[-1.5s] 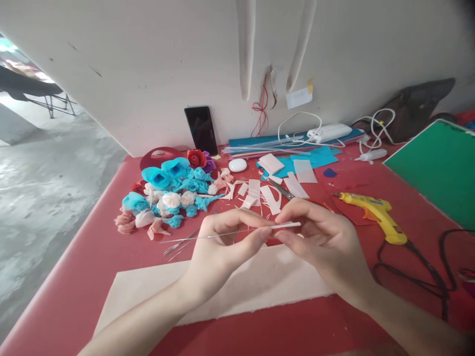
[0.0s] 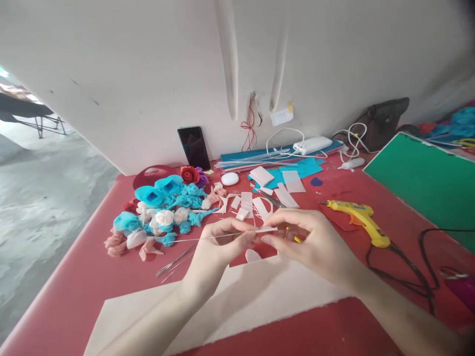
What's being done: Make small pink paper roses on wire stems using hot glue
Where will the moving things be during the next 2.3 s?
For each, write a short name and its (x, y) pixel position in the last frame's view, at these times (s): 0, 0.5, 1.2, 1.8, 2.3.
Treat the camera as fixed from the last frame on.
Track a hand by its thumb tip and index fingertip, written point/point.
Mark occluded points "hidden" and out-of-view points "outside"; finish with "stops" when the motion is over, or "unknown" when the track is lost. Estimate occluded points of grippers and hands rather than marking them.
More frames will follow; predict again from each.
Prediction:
wire stem with pink paper tip: (223, 235) (224, 240) (225, 236) (225, 233) (240, 257)
left hand: (257, 232)/(257, 239) (259, 236)/(260, 241) (259, 236)/(260, 240) (259, 229)/(259, 230) (261, 257)/(263, 249)
right hand: (262, 238)/(262, 240) (263, 233)/(265, 239) (263, 233)/(264, 239) (351, 194)/(353, 193) unknown

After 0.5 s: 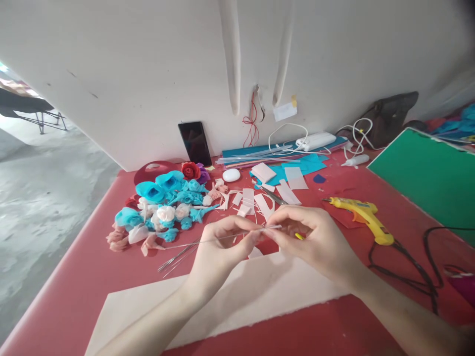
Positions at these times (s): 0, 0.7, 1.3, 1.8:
wire stem with pink paper tip: (226, 236) (227, 232) (227, 229) (241, 253)
left hand: (262, 232)/(263, 237) (262, 232)/(262, 236) (261, 225)/(261, 226) (263, 253)/(265, 245)
right hand: (266, 229)/(267, 236) (266, 229)/(267, 235) (356, 191)/(357, 190) unknown

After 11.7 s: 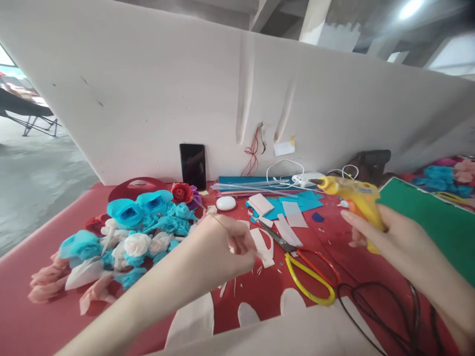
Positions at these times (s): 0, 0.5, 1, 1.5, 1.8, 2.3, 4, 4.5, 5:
wire stem with pink paper tip: (226, 228) (245, 232) (231, 223) (256, 253) (263, 254) (266, 255) (276, 259) (278, 262) (279, 264)
left hand: (257, 256)/(261, 271) (271, 242)/(272, 256) (278, 237)/(273, 249) (301, 273)/(306, 287) (306, 274)/(303, 286) (309, 277)/(303, 289) (317, 281)/(322, 294) (318, 288)/(320, 298) (318, 288)/(328, 300)
right hand: (341, 213)/(350, 224) (330, 228)/(330, 229) unknown

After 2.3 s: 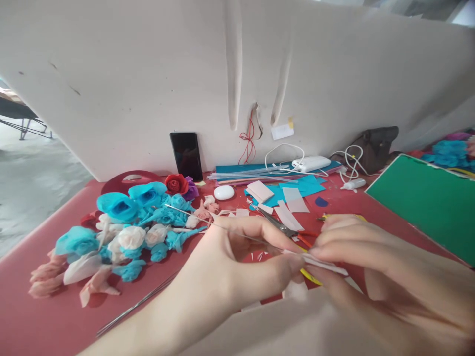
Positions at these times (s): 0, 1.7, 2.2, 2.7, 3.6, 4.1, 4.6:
wire stem with pink paper tip: (258, 241) (268, 245) (271, 248) (271, 249) (244, 254) (236, 256) (228, 249)
left hand: (306, 262)/(298, 275) (314, 266)/(319, 281) (316, 273)/(317, 285) (315, 273)/(326, 287) (308, 260)/(336, 261) (303, 257)/(324, 258) (302, 250)/(336, 265)
right hand: (313, 266)/(318, 268) (310, 271)/(318, 264) (316, 277)/(313, 265) (315, 273)/(316, 263) (314, 250)/(318, 274) (305, 248)/(312, 280) (306, 242)/(310, 277)

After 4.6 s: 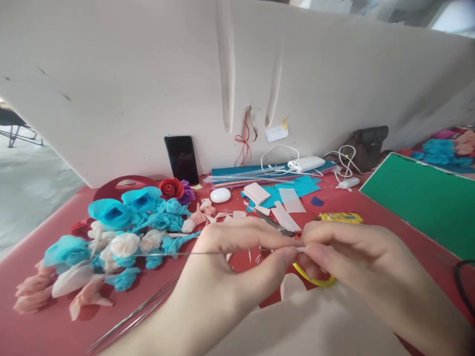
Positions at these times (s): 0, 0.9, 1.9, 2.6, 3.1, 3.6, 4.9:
wire stem with pink paper tip: (223, 253) (294, 247) (293, 251) (289, 250) (285, 246) (288, 245) (341, 275)
left hand: (297, 251)/(330, 264) (268, 243)/(297, 248) (297, 260)/(302, 265) (291, 249)/(291, 257) (288, 245)/(294, 257) (284, 245)/(289, 256) outside
right hand: (300, 242)/(306, 278) (294, 241)/(296, 251) (288, 263)/(283, 268) (291, 253)/(284, 265) (288, 248)/(279, 258) (286, 246)/(289, 265) (312, 254)/(302, 272)

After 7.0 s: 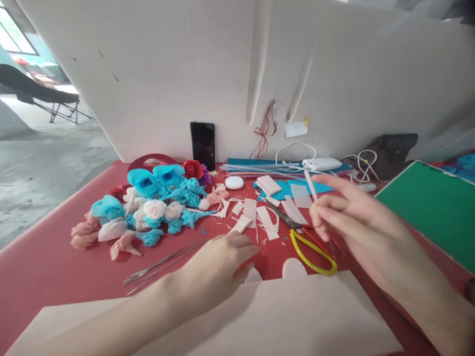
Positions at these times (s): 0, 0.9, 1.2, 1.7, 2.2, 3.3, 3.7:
wire stem with pink paper tip: (328, 240) (291, 303) (290, 302) (309, 300) (326, 300) (314, 288) (310, 283)
pink paper petal: (253, 276) (255, 274) (252, 272) (271, 252) (290, 256) (288, 253) (282, 249)
right hand: (316, 210)/(309, 193) (276, 277)/(275, 266) (276, 276)/(273, 268) (296, 280)/(286, 254) (309, 280)/(288, 261) (307, 276)/(295, 263) (303, 275)/(289, 271)

